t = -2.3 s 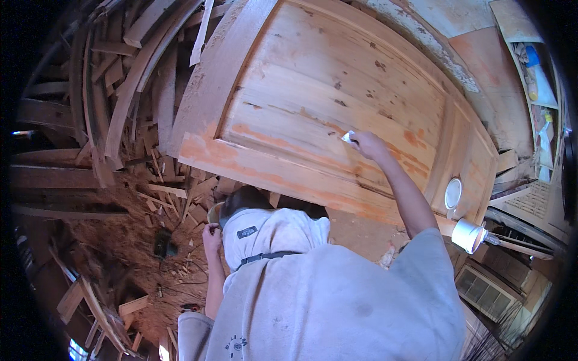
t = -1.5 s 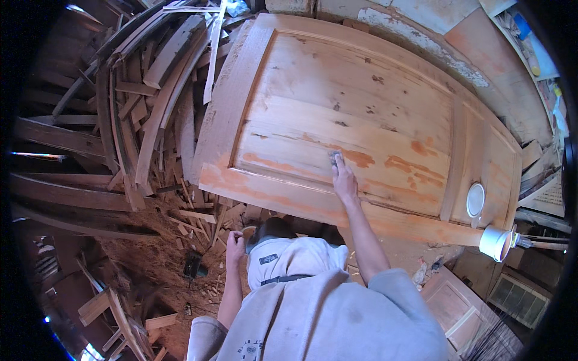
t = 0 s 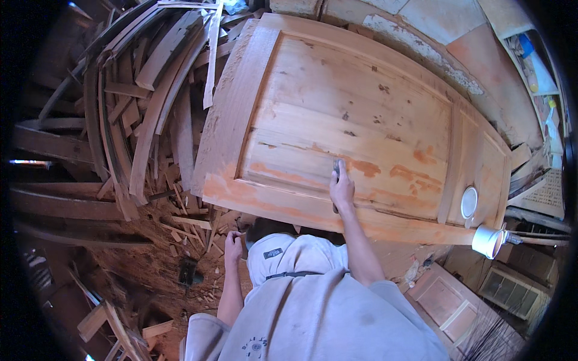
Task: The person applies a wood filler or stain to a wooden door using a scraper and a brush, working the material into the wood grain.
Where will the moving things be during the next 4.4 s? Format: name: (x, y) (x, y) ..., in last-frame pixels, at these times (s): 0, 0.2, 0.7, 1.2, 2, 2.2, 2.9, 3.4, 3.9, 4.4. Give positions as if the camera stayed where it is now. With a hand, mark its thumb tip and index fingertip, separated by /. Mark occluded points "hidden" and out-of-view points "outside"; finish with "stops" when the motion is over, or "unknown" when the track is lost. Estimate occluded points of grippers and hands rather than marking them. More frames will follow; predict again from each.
metal putty knife: (337, 176) (337, 172) (329, 173) (320, 174) (331, 156) (344, 161) (365, 217) (363, 219) (318, 172) (315, 168)
left hand: (237, 238)/(239, 236) (229, 240)/(231, 237) (228, 240)/(228, 238) (230, 240)/(229, 238) (231, 259)/(231, 257) (233, 267)/(232, 265) (246, 266)/(243, 263) (248, 276)/(245, 273) (221, 260)/(218, 256) (207, 239)/(206, 236)
right hand: (334, 174)/(341, 162) (333, 171)/(340, 160) (325, 171)/(333, 161) (317, 170)/(322, 159) (335, 160)/(334, 158) (350, 164)/(349, 163) (371, 204)/(364, 211) (368, 205)/(362, 211) (315, 171)/(323, 159) (311, 166)/(318, 154)

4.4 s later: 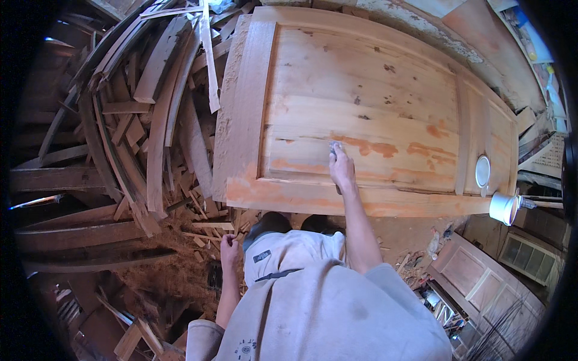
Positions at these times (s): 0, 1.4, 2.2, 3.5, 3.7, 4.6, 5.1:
metal putty knife: (336, 156) (351, 146) (317, 153) (302, 138) (311, 140) (349, 176) (351, 173)
left hand: (235, 240)/(234, 238) (238, 253)/(236, 249) (230, 248)/(227, 245) (239, 251)/(241, 249) (241, 255)/(244, 253) (236, 238)/(237, 238) (234, 234)/(235, 232)
right hand: (332, 154)/(337, 142) (354, 151)/(353, 148) (313, 153)/(320, 142) (303, 144)/(305, 140) (314, 144)/(316, 141) (346, 178)/(354, 166) (350, 178)/(352, 170)

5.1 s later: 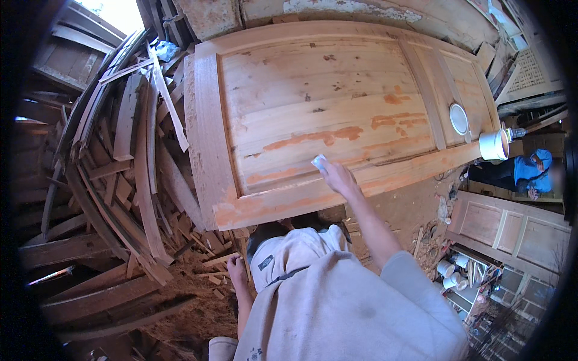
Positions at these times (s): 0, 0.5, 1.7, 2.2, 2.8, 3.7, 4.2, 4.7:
metal putty knife: (323, 166) (336, 162) (323, 163) (350, 173) stops
left hand: (238, 259)/(239, 257) (244, 269)/(246, 267) (242, 257)/(244, 257) (246, 251)/(248, 251) (248, 254)/(245, 252) (247, 254)/(245, 252) (249, 256)/(247, 253) (251, 257)/(249, 253)
right hand: (323, 171)/(324, 163) (337, 169)/(338, 166) (328, 165)/(329, 165) (346, 171)/(349, 163) stops

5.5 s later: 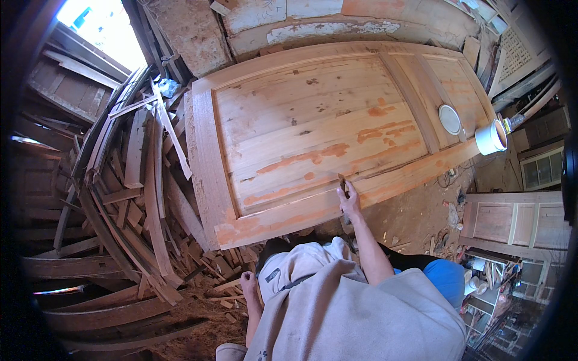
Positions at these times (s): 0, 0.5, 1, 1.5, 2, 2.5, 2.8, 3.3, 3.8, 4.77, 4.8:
metal putty knife: (343, 190) (344, 191) (343, 192) (345, 191) (344, 191) (344, 191) (344, 190) (344, 191) (344, 191) (297, 196) (289, 195)
right hand: (338, 189)/(344, 180) (338, 189)/(345, 180) (338, 189)/(345, 180) (339, 189)/(345, 180) (338, 189)/(344, 180) (339, 189)/(345, 180) (339, 189)/(345, 180) (339, 189)/(345, 180) (338, 189)/(345, 180) (293, 198)/(299, 183) (288, 199)/(293, 183)

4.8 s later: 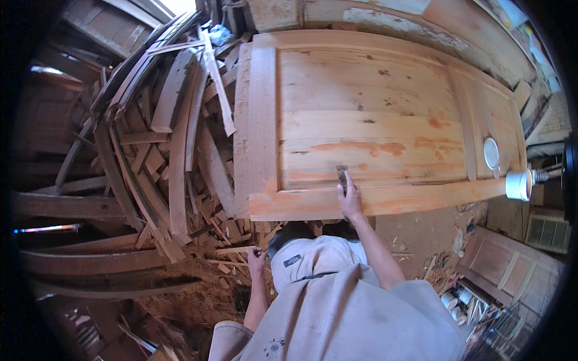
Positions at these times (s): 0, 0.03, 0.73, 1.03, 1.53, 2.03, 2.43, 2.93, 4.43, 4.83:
metal putty knife: (343, 182) (336, 180) (300, 163) (306, 168) (302, 154) (311, 154) (319, 158) (315, 160) (319, 167) (340, 177)
left hand: (263, 254)/(260, 252) (263, 254)/(260, 252) (263, 271)/(260, 270) (261, 263)/(259, 262) (269, 277)/(267, 277) (274, 275)/(274, 273) (269, 275)/(269, 273) (278, 280)/(275, 278) (276, 274)/(272, 272) (275, 272)/(272, 269)
right hand: (339, 184)/(348, 170) (334, 184)/(343, 169) (298, 173)/(301, 154) (308, 175)/(307, 161) (305, 158)/(305, 157) (311, 161)/(310, 153) (321, 161)/(319, 157) (318, 161)/(318, 160) (320, 168)/(323, 168) (332, 173)/(328, 160)

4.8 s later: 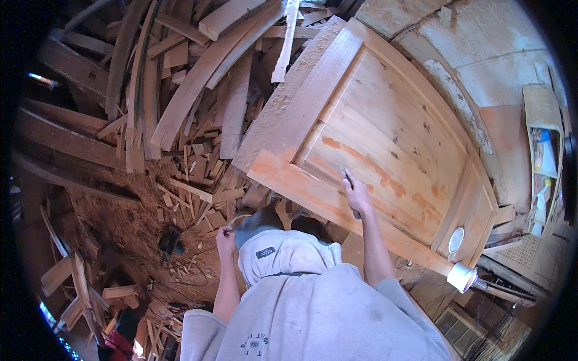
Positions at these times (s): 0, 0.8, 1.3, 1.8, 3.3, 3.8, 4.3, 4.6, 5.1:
metal putty knife: (350, 185) (340, 163) (353, 244) (354, 262) (406, 287) (425, 277) (431, 269) (424, 268) (430, 281)
left hand: (232, 234)/(230, 230) (228, 245)/(226, 242) (233, 215)/(232, 213) (252, 210)/(252, 205) (325, 240)/(324, 237) (340, 262)/(340, 259) (364, 281)/(365, 277) (368, 282)/(368, 278) (369, 286)/(369, 283)
right hand: (346, 178)/(348, 166) (342, 165)/(342, 166) (359, 236)/(350, 233) (365, 258)/(351, 252) (410, 286)/(409, 281) (431, 275)/(426, 273) (433, 269)/(428, 269) (424, 269)/(420, 270) (432, 281)/(429, 280)

